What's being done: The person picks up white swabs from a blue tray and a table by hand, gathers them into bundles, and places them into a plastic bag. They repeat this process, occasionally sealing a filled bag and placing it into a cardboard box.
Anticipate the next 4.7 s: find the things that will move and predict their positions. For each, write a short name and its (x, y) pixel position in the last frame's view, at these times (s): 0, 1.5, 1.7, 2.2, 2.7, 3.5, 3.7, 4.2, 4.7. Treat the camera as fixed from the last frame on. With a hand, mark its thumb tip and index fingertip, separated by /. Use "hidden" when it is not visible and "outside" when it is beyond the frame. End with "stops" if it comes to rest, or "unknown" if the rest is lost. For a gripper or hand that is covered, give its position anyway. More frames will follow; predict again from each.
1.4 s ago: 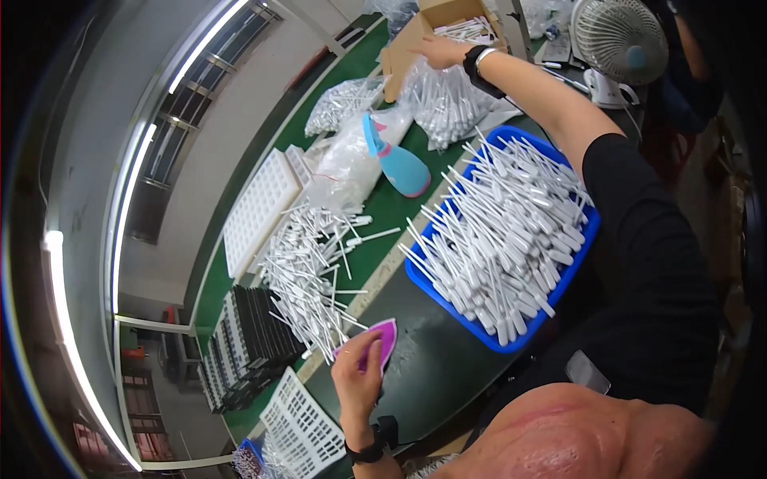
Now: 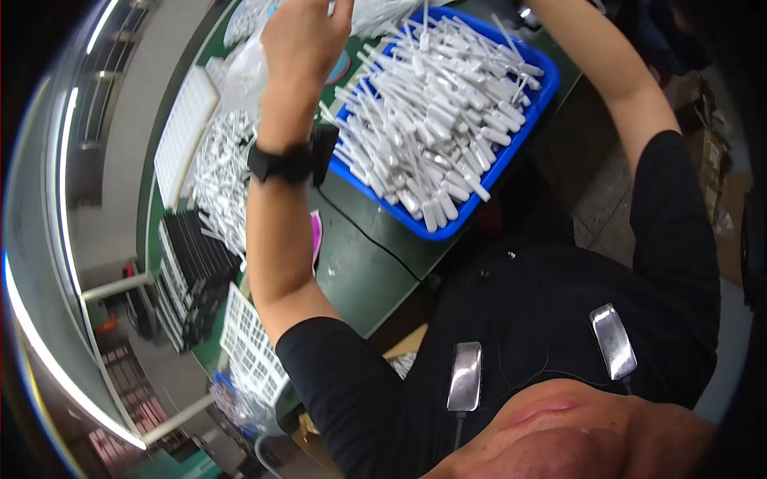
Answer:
clear plastic bag of swabs: (383, 14) outside stops
bundle of white swabs: hidden (328, 158) (338, 134) (361, 113) (373, 103) (349, 114) (343, 116) (309, 122) (361, 95)
left hand: (365, 6)/(342, 10) (331, 155)/(345, 168) (344, 137)/(336, 145) (379, 100)/(357, 120) (389, 88)/(380, 99) (359, 94)/(347, 86) (344, 95)/(331, 94) (284, 112)/(280, 114) (351, 85)/(350, 83)
right hand: outside (521, 139)/(537, 140) (485, 102)/(500, 103) (415, 131)/(424, 120) (406, 133)/(401, 106) (400, 123)/(383, 96) (403, 120)/(388, 95) (441, 55)/(412, 49) (409, 70)/(379, 85)

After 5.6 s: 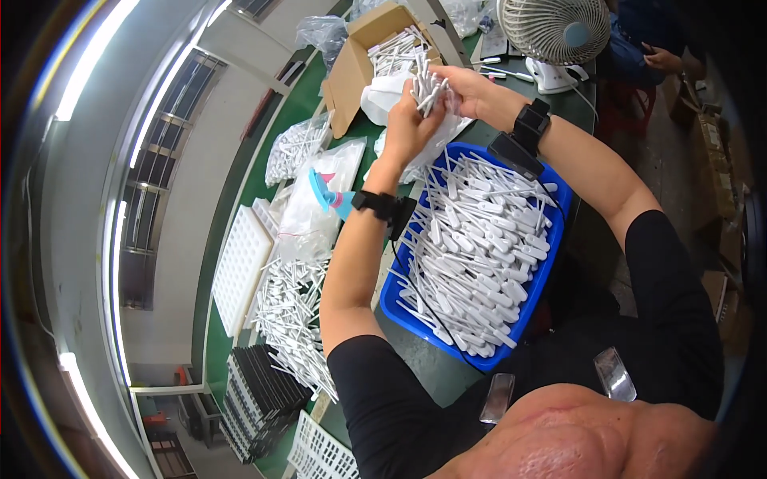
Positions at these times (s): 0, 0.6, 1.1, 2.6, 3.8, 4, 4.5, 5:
clear plastic bag of swabs: (405, 120) (405, 110) (406, 122) (426, 125) (395, 279) stops
bundle of white swabs: (428, 89) (433, 112) hidden hidden hidden hidden hidden hidden
bundle of white swabs: hidden hidden hidden hidden (465, 306) (459, 301) (459, 271) (506, 235)
left hand: (429, 96)/(421, 83) (435, 116)/(438, 103) (433, 119)/(435, 107) (408, 61)/(417, 57) (470, 339)/(456, 343) (465, 334)/(457, 337) (467, 335)/(463, 330) (451, 314)/(447, 310)
right hand: (425, 69)/(417, 79) (420, 69)/(415, 78) (420, 79)/(407, 81) (460, 126)/(454, 120) (486, 338)/(476, 294) (475, 332)/(463, 289) (484, 300)/(469, 269) (506, 258)/(498, 250)

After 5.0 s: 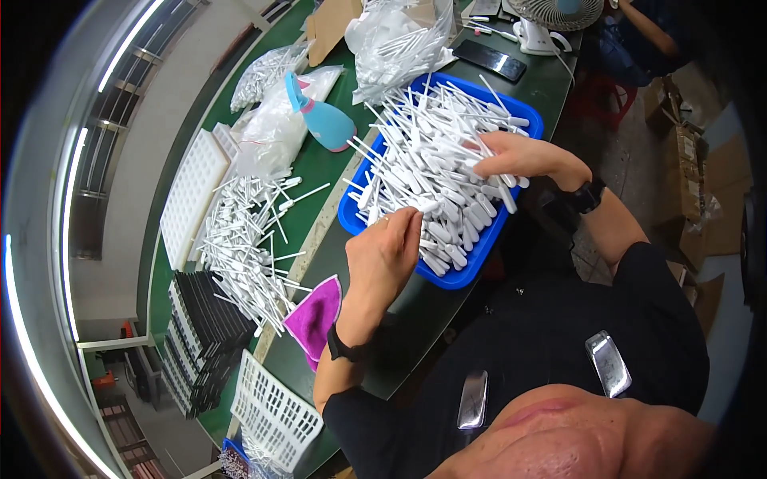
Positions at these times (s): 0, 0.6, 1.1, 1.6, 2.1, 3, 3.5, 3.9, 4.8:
clear plastic bag of swabs: (398, 50) (398, 50) (386, 56) (395, 53) (380, 82) (393, 51) stops
bundle of white swabs: (477, 150) (396, 9) (368, 39) (376, 50) hidden hidden hidden hidden hidden
bundle of white swabs: hidden hidden hidden hidden hidden (432, 148) (427, 137) (423, 118) (406, 114)
left hand: (417, 219)/(413, 215) (361, 45)/(345, 70) (329, 47)/(339, 50) (328, 23)/(335, 33) (297, 51)/(308, 61) (411, 199)/(412, 195) (400, 148)/(408, 117) (396, 160)/(400, 127) (397, 119)/(428, 120)
right hand: (476, 171)/(467, 167) outside (385, 49)/(373, 37) (388, 58)/(368, 53) (347, 45)/(337, 41) (445, 162)/(440, 114) (452, 153)/(435, 115) (461, 125)/(437, 106) (431, 137)/(416, 130)

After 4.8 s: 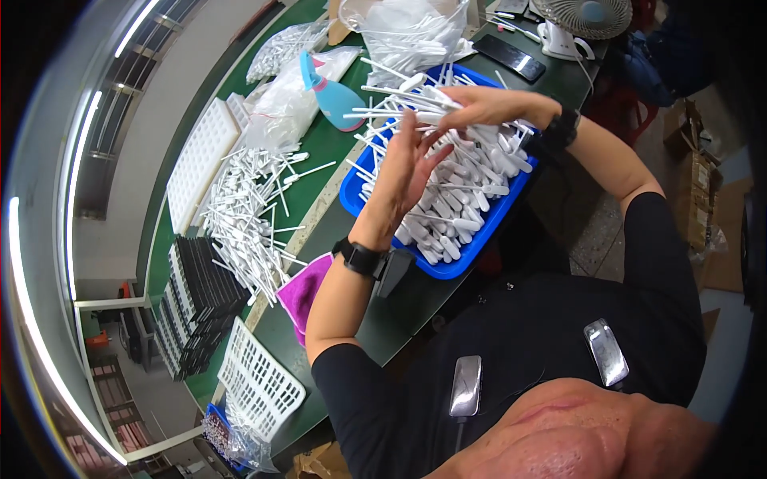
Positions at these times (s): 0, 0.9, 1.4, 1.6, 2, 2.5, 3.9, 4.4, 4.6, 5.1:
clear plastic bag of swabs: (410, 36) (410, 36) (410, 36) (410, 36) (410, 36) (410, 36) (410, 36) (388, 28) (415, 28) (440, 30)
bundle of white swabs: (417, 103) (392, 103) (398, 113) (418, 119) (406, 120) (387, 129) (401, 94) (450, 24) (429, 29) hidden
left hand: (406, 108)/(438, 111) (414, 81)/(388, 65) (400, 81)/(402, 83) (423, 91)/(421, 88) (417, 105)/(403, 94) (397, 101)/(406, 119) (345, 60)/(371, 73) (417, 7)/(438, 1) (392, 22)/(411, 6) outside/(412, 7)
right hand: (439, 129)/(425, 120) (402, 137)/(385, 112) (440, 160)/(410, 109) (431, 166)/(411, 122) (419, 157)/(408, 129) (406, 160)/(392, 126) (473, 51)/(464, 35) outside outside outside

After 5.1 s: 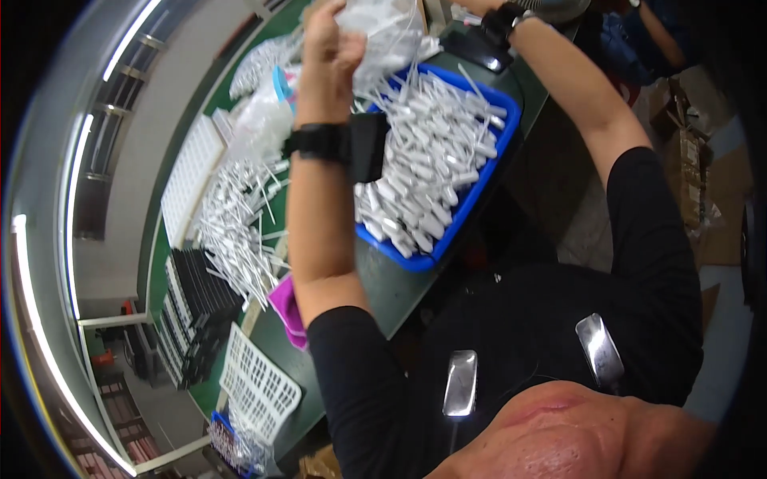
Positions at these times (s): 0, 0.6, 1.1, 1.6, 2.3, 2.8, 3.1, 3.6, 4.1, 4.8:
clear plastic bag of swabs: (386, 42) (354, 68) stops
bundle of white swabs: hidden hidden hidden hidden (361, 162) (364, 148) (369, 141) (352, 134) (360, 143) (350, 170)
left hand: (340, 14)/(354, 25) (334, 194)/(334, 207) (317, 151)/(310, 158) (305, 169)/(297, 177) (368, 184)/(365, 195) (385, 176)/(376, 176) (357, 181)/(353, 183) (326, 178)/(318, 165) (381, 192)/(355, 161) (363, 156)/(341, 147)
right hand: outside (445, 86)/(440, 76) (401, 122)/(395, 111) (427, 111)/(425, 102) (359, 176)/(389, 162) (359, 167)/(377, 160) (358, 160)/(358, 152) (341, 161)/(335, 148) (351, 171)/(345, 144) (371, 195)/(342, 133)

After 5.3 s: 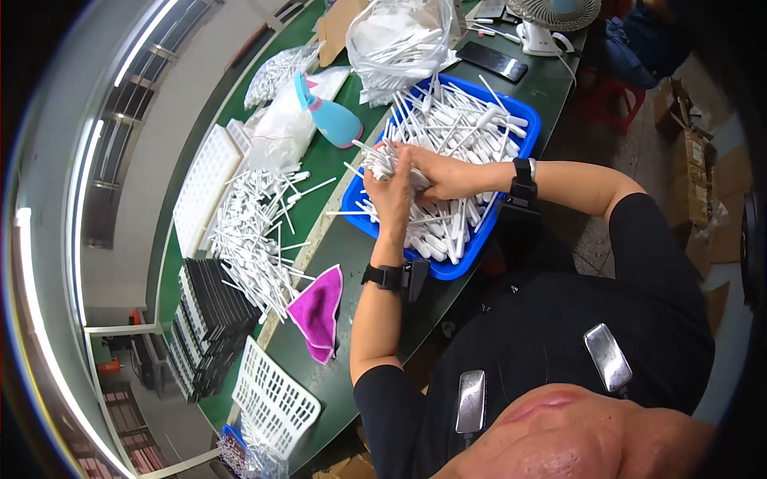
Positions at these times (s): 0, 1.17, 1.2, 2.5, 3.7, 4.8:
clear plastic bag of swabs: (401, 50) (399, 53) (384, 53) (395, 70) hidden hidden
bundle of white swabs: (391, 165) (392, 48) (374, 46) hidden hidden hidden
small bunch of white swabs: hidden hidden hidden hidden (356, 158) (376, 199)
left hand: (404, 152)/(387, 142) (360, 48)/(372, 36) (346, 51)/(358, 38) (370, 122)/(365, 125) (374, 170)/(367, 182) (394, 199)/(390, 226)
right hand: (420, 204)/(391, 150) (426, 15)/(423, 15) (413, 14)/(410, 16) outside (426, 188)/(431, 174) (435, 194)/(450, 187)

